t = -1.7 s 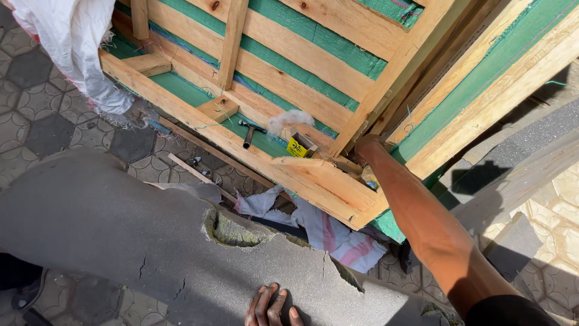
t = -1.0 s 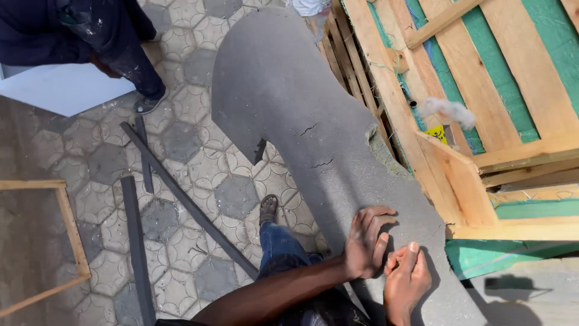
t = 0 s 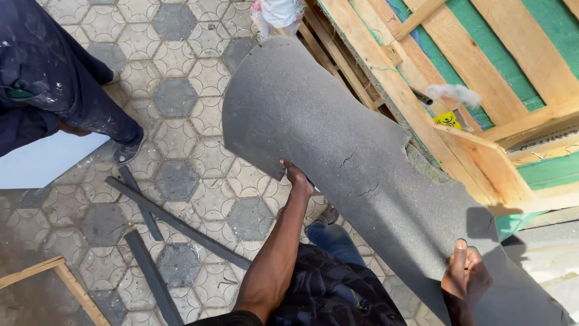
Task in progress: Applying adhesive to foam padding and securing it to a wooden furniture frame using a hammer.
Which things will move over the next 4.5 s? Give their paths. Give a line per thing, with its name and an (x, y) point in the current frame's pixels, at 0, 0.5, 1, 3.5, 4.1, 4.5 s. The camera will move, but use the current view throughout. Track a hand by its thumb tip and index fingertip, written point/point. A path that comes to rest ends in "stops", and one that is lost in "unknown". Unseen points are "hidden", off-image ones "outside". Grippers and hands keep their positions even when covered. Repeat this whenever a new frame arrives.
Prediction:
long grey foam-padded furniture frame: (430, 235) (424, 226) (430, 229) (468, 266) (411, 232) (396, 216)
left hand: (279, 165)/(302, 156) (269, 167)/(289, 154) (277, 160)/(295, 155) (377, 156)/(383, 136) (313, 58)/(314, 52) (288, 66)/(287, 59)
right hand: (464, 244)/(452, 264) (451, 247)/(445, 266) (461, 239)/(455, 262) (451, 232)/(448, 245) (432, 226)/(417, 236) (330, 129)/(329, 140)

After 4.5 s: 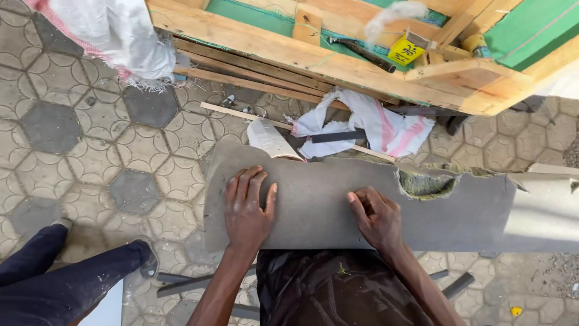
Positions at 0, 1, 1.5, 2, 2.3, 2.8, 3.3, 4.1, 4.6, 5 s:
hammer with black handle: (364, 53) (364, 53) (364, 53) (364, 53) (364, 53) (364, 53) (364, 53) hidden hidden (349, 140)
long grey foam-padded furniture frame: (452, 216) hidden hidden (496, 223) (428, 182) (390, 160) (418, 171) (387, 174) (340, 159) (331, 153)

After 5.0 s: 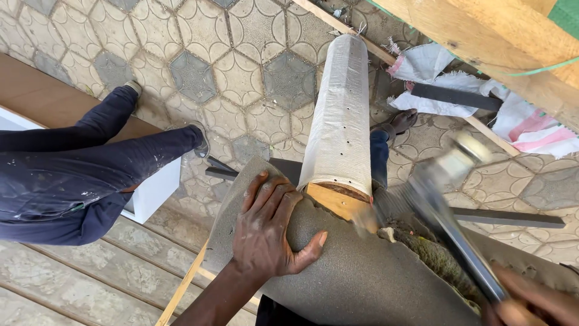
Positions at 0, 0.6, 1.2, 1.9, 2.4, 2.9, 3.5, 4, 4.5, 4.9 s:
hammer with black handle: (451, 228) (402, 195) (383, 220) (398, 234) outside outside outside outside outside outside
long grey foam-padded furniture frame: (398, 285) (391, 287) (389, 290) (405, 323) outside outside outside outside outside outside
left hand: (327, 234)/(303, 199) (326, 233)/(300, 213) (325, 232)/(298, 208) (323, 231)/(297, 207) (346, 242)/(329, 203) (422, 275)/(393, 190) (436, 229)/(412, 133) (447, 232)/(419, 149) outside outside/(432, 294)
right hand: (475, 283)/(460, 242) (438, 269)/(430, 220) (431, 254)/(422, 220) (428, 282)/(433, 239) outside outside outside outside outside outside

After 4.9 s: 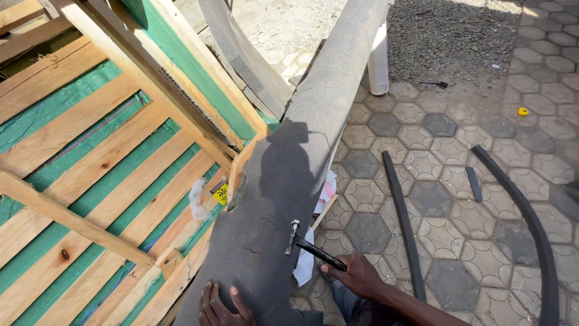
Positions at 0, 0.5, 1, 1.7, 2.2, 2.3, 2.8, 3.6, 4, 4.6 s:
hammer with black handle: (313, 250) (337, 250) (421, 230) (431, 153) (424, 114) (427, 109) (450, 67) (404, 18) outside outside
long grey foam-padded furniture frame: (294, 158) (287, 154) stops
right hand: (323, 265)/(338, 276) (349, 265)/(369, 269) (436, 244)/(455, 252) (420, 158)/(425, 162) (423, 115)/(424, 123) (427, 110)/(425, 116) (449, 68)/(446, 74) (406, 17)/(402, 21) outside/(388, 2) outside

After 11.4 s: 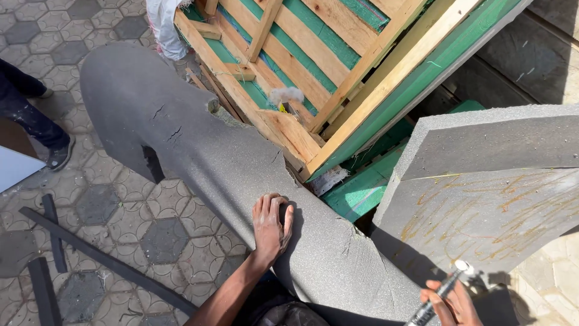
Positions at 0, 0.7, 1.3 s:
hammer with black handle: (439, 294) (313, 124) (306, 120)
left hand: (290, 206)/(287, 205) (237, 153)/(240, 149) (244, 151)/(249, 143)
right hand: (435, 299)/(446, 276) (306, 118)/(311, 116) (306, 110)/(314, 108)

